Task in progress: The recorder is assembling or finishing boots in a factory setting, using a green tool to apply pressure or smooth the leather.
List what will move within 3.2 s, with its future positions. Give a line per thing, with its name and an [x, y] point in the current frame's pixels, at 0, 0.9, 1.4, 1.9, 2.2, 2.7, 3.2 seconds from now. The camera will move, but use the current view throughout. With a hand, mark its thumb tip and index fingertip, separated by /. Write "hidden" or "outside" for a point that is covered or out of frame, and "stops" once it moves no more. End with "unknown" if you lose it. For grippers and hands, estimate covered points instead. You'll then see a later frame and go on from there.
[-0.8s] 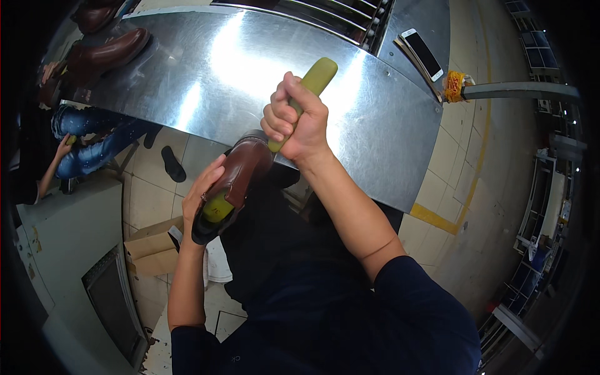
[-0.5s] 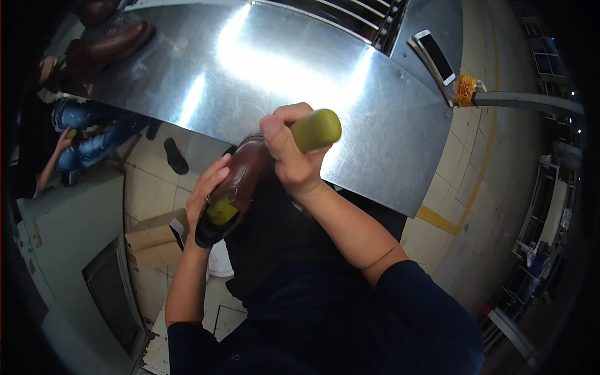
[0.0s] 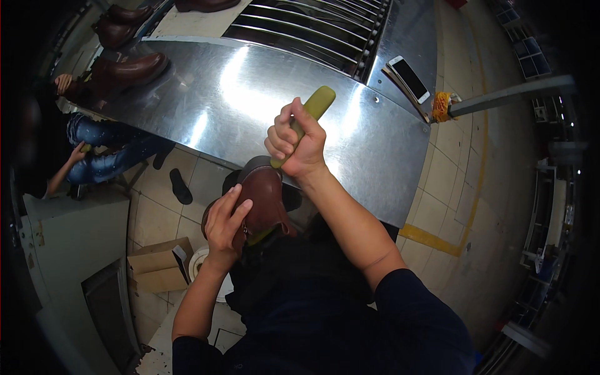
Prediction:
brown leather boot with green last: [260, 202] [238, 194] [238, 191] [225, 216] outside outside hidden
green smoothing tool: [303, 125] [302, 126] [304, 122] [366, 97] [363, 91] [366, 94] [370, 104]
left hand: [242, 215]/[248, 200] [245, 212]/[232, 181] [244, 209]/[231, 179] [241, 232]/[206, 210] outside unknown
right hand: [302, 99]/[288, 120] [294, 106]/[286, 122] [290, 109]/[284, 123] [356, 88]/[350, 88] [353, 79]/[346, 82] [355, 81]/[349, 82] [359, 90]/[357, 92]

